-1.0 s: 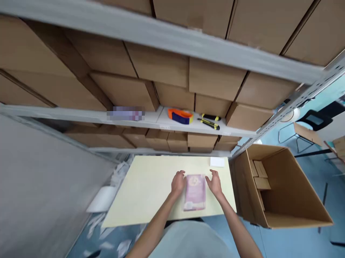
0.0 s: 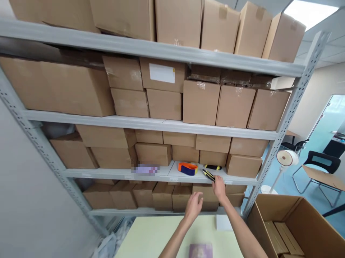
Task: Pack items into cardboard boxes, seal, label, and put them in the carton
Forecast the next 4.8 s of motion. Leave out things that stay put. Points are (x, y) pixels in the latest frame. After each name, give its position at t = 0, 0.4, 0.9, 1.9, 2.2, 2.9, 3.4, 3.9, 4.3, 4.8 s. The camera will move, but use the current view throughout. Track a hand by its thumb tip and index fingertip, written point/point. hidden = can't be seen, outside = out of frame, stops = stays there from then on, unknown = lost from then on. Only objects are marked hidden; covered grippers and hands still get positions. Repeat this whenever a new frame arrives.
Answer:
yellow and black utility knife: (209, 175) (203, 242) outside (191, 256) outside outside outside outside outside (215, 216)
left hand: (201, 199)/(204, 196) (203, 257)/outside outside (190, 252)/(188, 257) (190, 253)/(188, 257) (190, 252)/outside (192, 249)/(189, 251) unknown
right hand: (214, 183)/(212, 179) outside/(206, 252) outside outside/(199, 257) outside outside outside outside outside (217, 221)/(218, 214)

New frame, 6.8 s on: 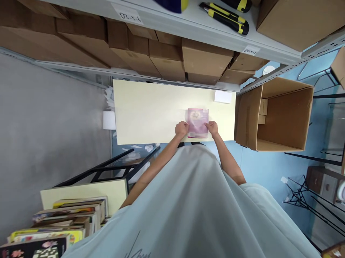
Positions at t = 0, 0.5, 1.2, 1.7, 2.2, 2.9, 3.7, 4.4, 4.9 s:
pink book in clear wrap: (198, 123) (202, 123) (206, 123) (206, 124) (206, 124) (206, 124) (208, 123) (198, 113) (190, 108)
left hand: (189, 125)/(188, 125) (188, 126)/(189, 124) (195, 127)/(193, 124) (189, 127)/(190, 126) (178, 125)/(177, 121) (178, 127)/(179, 124) (182, 126)/(183, 125) (189, 113)/(183, 123) (196, 129)/(201, 119)
right hand: (204, 123)/(208, 122) (209, 122)/(210, 122) (211, 123)/(213, 124) (210, 123)/(212, 125) (210, 124)/(212, 125) (210, 125)/(213, 125) (214, 125)/(215, 123) (207, 116)/(210, 110) unknown

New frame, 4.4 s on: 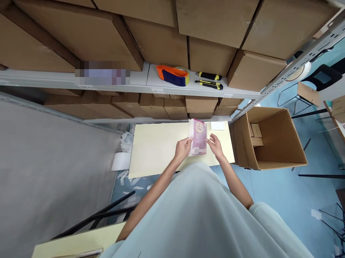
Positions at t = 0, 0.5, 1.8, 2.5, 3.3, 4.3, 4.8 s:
pink book in clear wrap: (198, 137) (193, 133) (191, 139) (194, 145) (205, 135) (204, 141) (155, 153)
left hand: (192, 138)/(188, 147) (198, 149)/(201, 142) (182, 143)/(185, 141) (186, 145)/(187, 142) (204, 137)/(202, 132) (206, 154)/(205, 145) (133, 160)/(135, 156)

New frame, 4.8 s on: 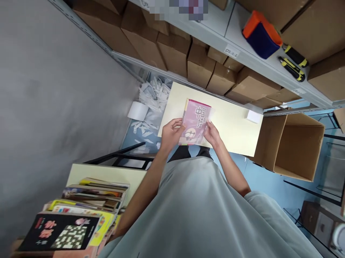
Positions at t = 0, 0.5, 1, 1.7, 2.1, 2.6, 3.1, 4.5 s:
pink book in clear wrap: (195, 123) (182, 112) (181, 106) stops
left hand: (187, 125)/(184, 121) (167, 113)/(170, 107) (172, 107)/(172, 103) (115, 178)/(124, 163) outside outside outside unknown
right hand: (206, 120)/(206, 119) (192, 111)/(192, 111) (189, 107)/(190, 106) (180, 130)/(176, 126) (52, 235)/(60, 216) outside outside outside

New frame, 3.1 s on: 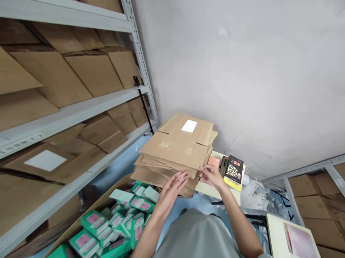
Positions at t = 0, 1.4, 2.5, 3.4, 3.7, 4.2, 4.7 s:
small cardboard box with white label: (179, 141) (173, 133) (266, 191) outside outside outside outside
left hand: (182, 178)/(184, 172) (170, 152)/(172, 146) (274, 198)/(263, 192) outside outside outside outside
right hand: (199, 166)/(201, 172) (202, 160)/(206, 151) outside outside outside outside outside

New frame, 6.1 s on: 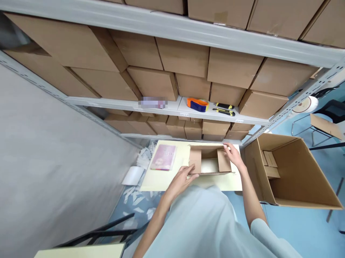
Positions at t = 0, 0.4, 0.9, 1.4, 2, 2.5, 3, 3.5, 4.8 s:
left hand: (196, 173)/(196, 164) (192, 163)/(191, 154) (193, 156)/(192, 155) (192, 156)/(192, 155) (191, 156)/(192, 155) (192, 156)/(192, 155) (192, 156)/(192, 156) (191, 156)/(192, 156) (189, 158)/(190, 155)
right hand: (225, 146)/(222, 145) (227, 157)/(226, 156) (227, 157)/(226, 156) stops

